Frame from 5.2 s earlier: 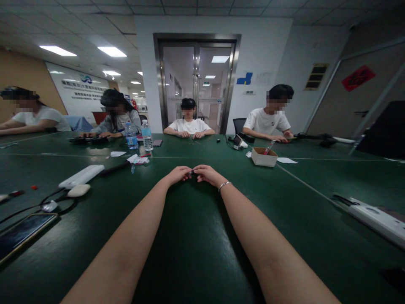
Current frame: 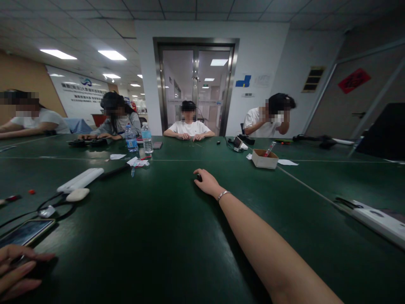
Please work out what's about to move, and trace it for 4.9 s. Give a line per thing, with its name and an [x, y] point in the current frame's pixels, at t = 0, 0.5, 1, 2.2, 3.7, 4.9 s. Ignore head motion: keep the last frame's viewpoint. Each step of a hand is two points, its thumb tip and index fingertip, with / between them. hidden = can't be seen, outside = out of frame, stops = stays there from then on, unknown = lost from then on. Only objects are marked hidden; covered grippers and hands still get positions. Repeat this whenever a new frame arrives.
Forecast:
right hand: [195, 181]/[194, 174] [194, 179]/[194, 174] [194, 180]/[194, 172] [196, 184]/[199, 180] [202, 178]/[200, 172] [202, 175]/[201, 172]

